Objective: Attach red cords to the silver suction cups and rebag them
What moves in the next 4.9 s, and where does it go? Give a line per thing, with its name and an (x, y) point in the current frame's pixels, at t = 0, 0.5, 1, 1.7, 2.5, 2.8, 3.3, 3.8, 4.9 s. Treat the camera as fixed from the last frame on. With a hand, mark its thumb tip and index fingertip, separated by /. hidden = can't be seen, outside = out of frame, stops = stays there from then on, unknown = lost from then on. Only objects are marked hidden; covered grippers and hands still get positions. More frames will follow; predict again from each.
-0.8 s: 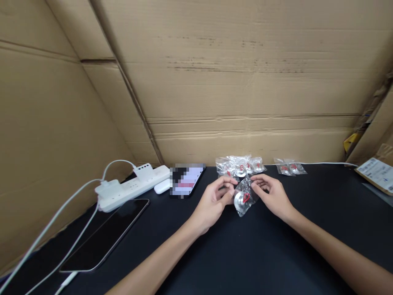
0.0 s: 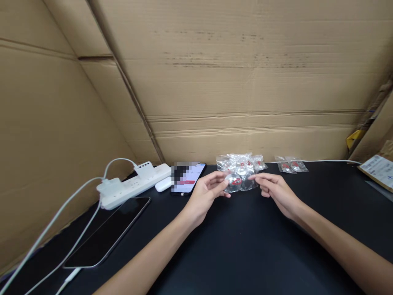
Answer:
clear plastic bag: (241, 183) (245, 188) (245, 189) (241, 189) (227, 180) (216, 181) stops
silver suction cup: (234, 184) (238, 188) (240, 189) (245, 187) (247, 190) (245, 201) (239, 192) (239, 200) (236, 198)
silver suction cup: hidden hidden hidden hidden (249, 190) (248, 200) (259, 194) hidden (249, 193)
red cord: hidden hidden hidden hidden hidden (241, 197) (236, 193) (243, 202) (246, 209)
left hand: (232, 181)/(231, 178) (236, 187)/(237, 181) (239, 189)/(239, 183) (233, 182)/(230, 186) (236, 191)/(234, 176) (247, 213)/(247, 196) (245, 199)/(246, 190) (249, 213)/(249, 194) (242, 208)/(244, 197)
right hand: (256, 180)/(250, 179) (250, 188)/(246, 183) (250, 190)/(248, 187) (252, 184)/(251, 186) (250, 184)/(253, 190) (246, 193)/(252, 198) (260, 186)/(263, 192) (246, 202)/(243, 202) (258, 197)/(257, 198)

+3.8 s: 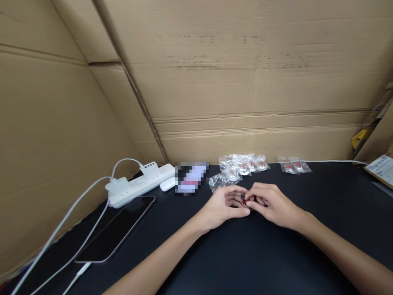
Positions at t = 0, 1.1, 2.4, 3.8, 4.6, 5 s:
red cord: (244, 202) (248, 212) stops
red cord: hidden hidden (256, 196) (252, 207) (253, 208) (248, 206)
left hand: (251, 214)/(251, 195) (244, 209)/(246, 197) (246, 212)/(253, 193) (236, 199)/(241, 191) (233, 193)/(236, 197) (238, 193)/(237, 195)
right hand: (248, 202)/(245, 202) (260, 197)/(259, 199) (263, 195)/(263, 198) (248, 213)/(251, 212) (250, 211)/(252, 212) (252, 208)/(252, 211)

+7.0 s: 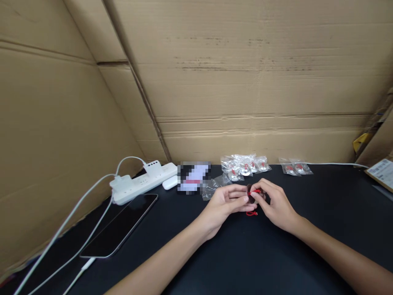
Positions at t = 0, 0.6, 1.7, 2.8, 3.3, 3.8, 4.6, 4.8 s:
red cord: (257, 192) (255, 193) (256, 191) (250, 195) (245, 194) stops
left hand: (251, 198)/(252, 189) (252, 199)/(250, 193) (251, 195)/(249, 190) (251, 195)/(241, 201) (249, 193)/(245, 195) (249, 196)/(245, 201) (245, 192)/(240, 198) (246, 192)/(245, 196)
right hand: (254, 192)/(252, 197) (253, 194)/(251, 198) (253, 194)/(249, 197) (245, 208)/(243, 187) (245, 207)/(249, 187) (244, 209)/(247, 188) (245, 204)/(248, 187) (243, 208)/(246, 189)

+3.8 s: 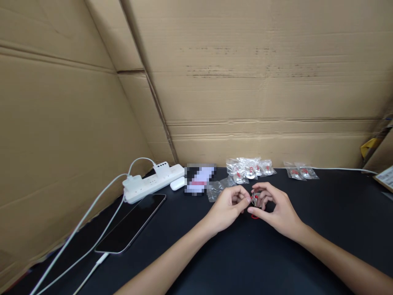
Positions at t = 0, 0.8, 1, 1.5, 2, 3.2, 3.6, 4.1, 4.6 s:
silver suction cup: (256, 199) (257, 198) (253, 201) (236, 199) (236, 199) hidden hidden hidden hidden
silver suction cup: (261, 200) (261, 200) (261, 200) (261, 200) (261, 200) (249, 199) (249, 195) (253, 195) (253, 198)
red cord: (255, 217) (255, 217) (255, 217) (256, 217) (262, 195) (264, 187) (261, 196) (260, 197) (261, 200)
red cord: (252, 198) (250, 197) (251, 200) (233, 195) hidden hidden hidden hidden hidden
left hand: (255, 199)/(251, 204) (251, 194)/(246, 200) (252, 195)/(251, 198) (240, 194)/(238, 199) (238, 194)/(239, 192) (246, 198)/(247, 197) (254, 195)/(253, 194) (258, 202)/(257, 193) (257, 200)/(257, 196)
right hand: (250, 211)/(253, 190) (251, 206)/(254, 190) (249, 210)/(252, 191) (258, 213)/(259, 214) (264, 194)/(263, 199) (266, 189)/(264, 187) (260, 198)/(255, 197) (260, 198)/(254, 200) (260, 200)/(254, 202)

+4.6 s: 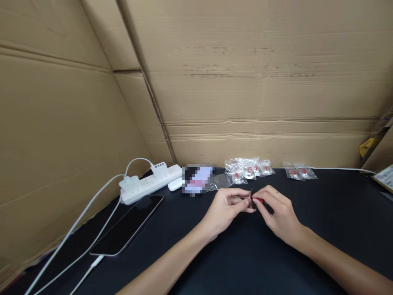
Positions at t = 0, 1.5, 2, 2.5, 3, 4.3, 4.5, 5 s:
silver suction cup: hidden hidden (233, 199) (240, 197) (241, 194) (247, 193) (247, 193) (248, 197)
silver suction cup: (251, 198) (249, 204) (262, 186) (252, 185) (248, 190) (249, 192) (251, 191) (250, 197)
red cord: (259, 200) (249, 205) (261, 187) (255, 183) (255, 183) (253, 186) (254, 191) (254, 193)
left hand: (255, 200)/(256, 196) (249, 197)/(241, 199) (233, 193)/(232, 190) (244, 197)/(239, 196) (249, 191)/(243, 193) (248, 193)/(250, 183) (247, 192)/(250, 182) (254, 201)/(252, 187)
right hand: (258, 200)/(252, 202) (254, 212)/(248, 201) (261, 185)/(260, 183) (258, 190)/(253, 183) (257, 198)/(250, 186) (254, 202)/(250, 190) (256, 194)/(255, 181) (255, 193)/(254, 196)

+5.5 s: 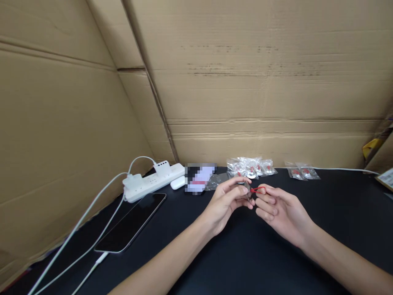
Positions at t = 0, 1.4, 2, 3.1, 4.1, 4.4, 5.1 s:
clear plastic bag: (217, 181) (217, 181) (217, 181) (221, 183) (243, 190) (247, 199) (247, 201)
silver suction cup: (247, 191) (252, 199) (250, 201) (250, 200) (251, 188) (250, 196) (249, 199)
silver suction cup: (249, 191) (254, 199) (251, 200) (251, 200) (252, 188) (252, 196) (250, 199)
red cord: (259, 189) (251, 198) (251, 199) (254, 200) (258, 191) (255, 197) (253, 200)
left hand: (251, 190)/(253, 182) (253, 207)/(257, 190) (252, 207)/(256, 194) (221, 187)/(216, 178) (243, 196)/(241, 185) (250, 203)/(250, 191) (251, 205)/(251, 194)
right hand: (266, 188)/(268, 194) (253, 197)/(255, 202) (252, 199)/(253, 203) (256, 199)/(257, 203) (261, 191)/(260, 191) (258, 197)/(255, 196) (257, 199)/(253, 198)

